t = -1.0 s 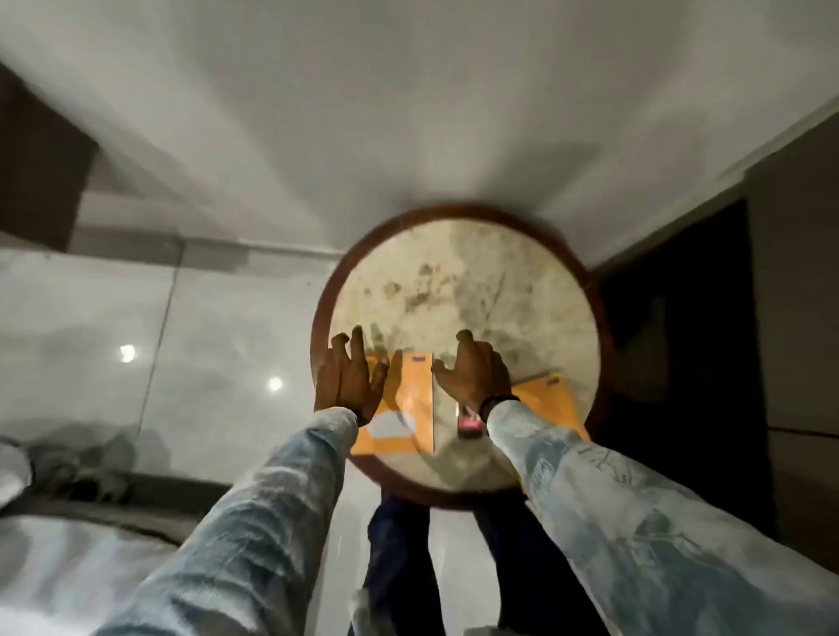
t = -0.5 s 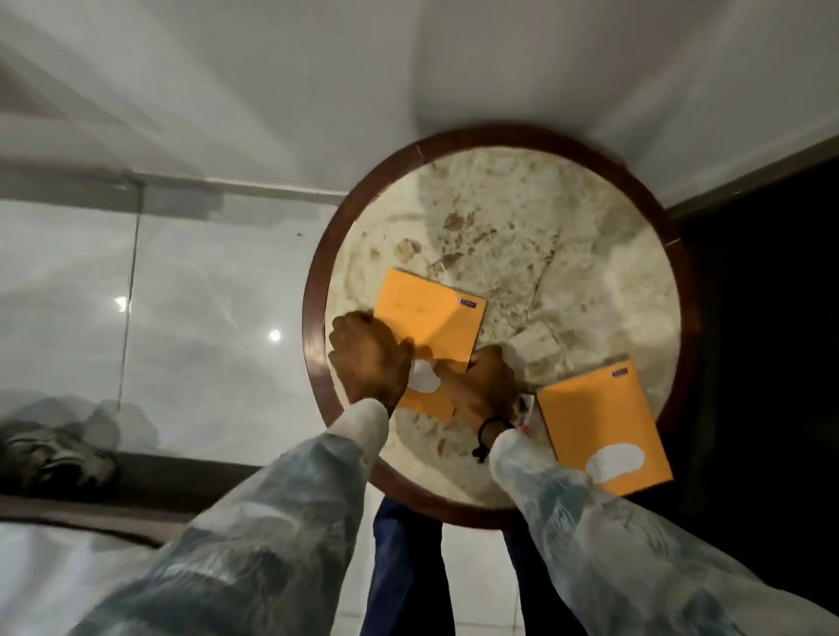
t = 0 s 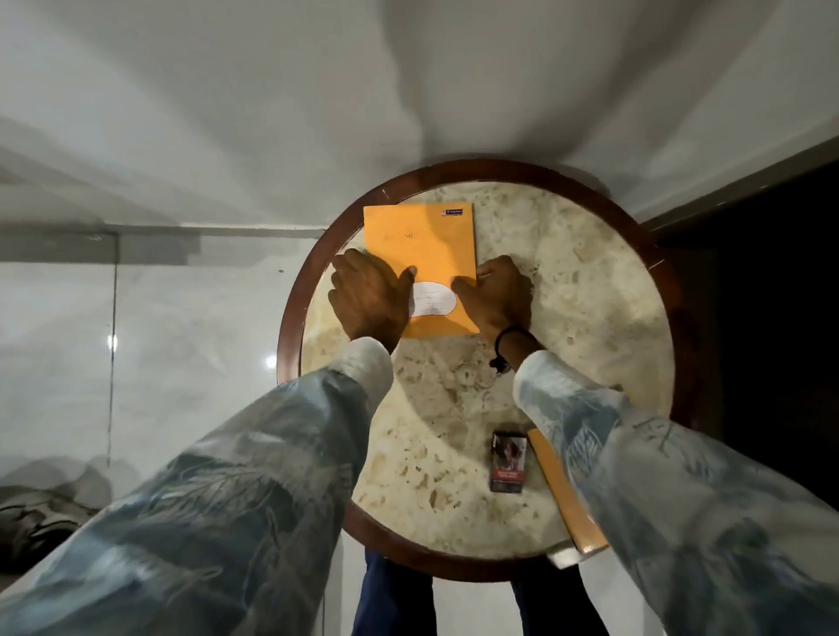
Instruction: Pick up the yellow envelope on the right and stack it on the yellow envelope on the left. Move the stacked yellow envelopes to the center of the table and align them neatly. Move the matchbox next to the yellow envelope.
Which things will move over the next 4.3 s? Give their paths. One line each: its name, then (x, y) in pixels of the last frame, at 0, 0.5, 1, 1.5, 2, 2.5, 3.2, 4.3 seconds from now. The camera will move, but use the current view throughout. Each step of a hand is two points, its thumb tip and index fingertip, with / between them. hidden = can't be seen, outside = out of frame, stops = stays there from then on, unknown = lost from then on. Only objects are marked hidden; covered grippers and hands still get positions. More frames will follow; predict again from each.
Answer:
yellow envelope with white label: (422, 270) (427, 274) (427, 274) (432, 271) (437, 268) (443, 264) hidden hidden
yellow envelope with white label: (577, 492) (622, 485) (645, 451) (445, 275) (423, 279) (444, 275) (432, 281) (435, 277)
left hand: (408, 265)/(357, 262) (570, 487)/(542, 476) (601, 445)/(573, 444) (408, 277)/(382, 288) (400, 294)/(386, 293) (415, 278)/(381, 253) (414, 265)/(370, 238) (470, 293)/(448, 241)
right hand: (457, 283)/(476, 279) (631, 488)/(659, 448) (635, 475)/(667, 452) (459, 306)/(501, 279) (450, 291)/(474, 294) (481, 288)/(499, 275) (483, 280)/(505, 271) (580, 250)/(619, 235)

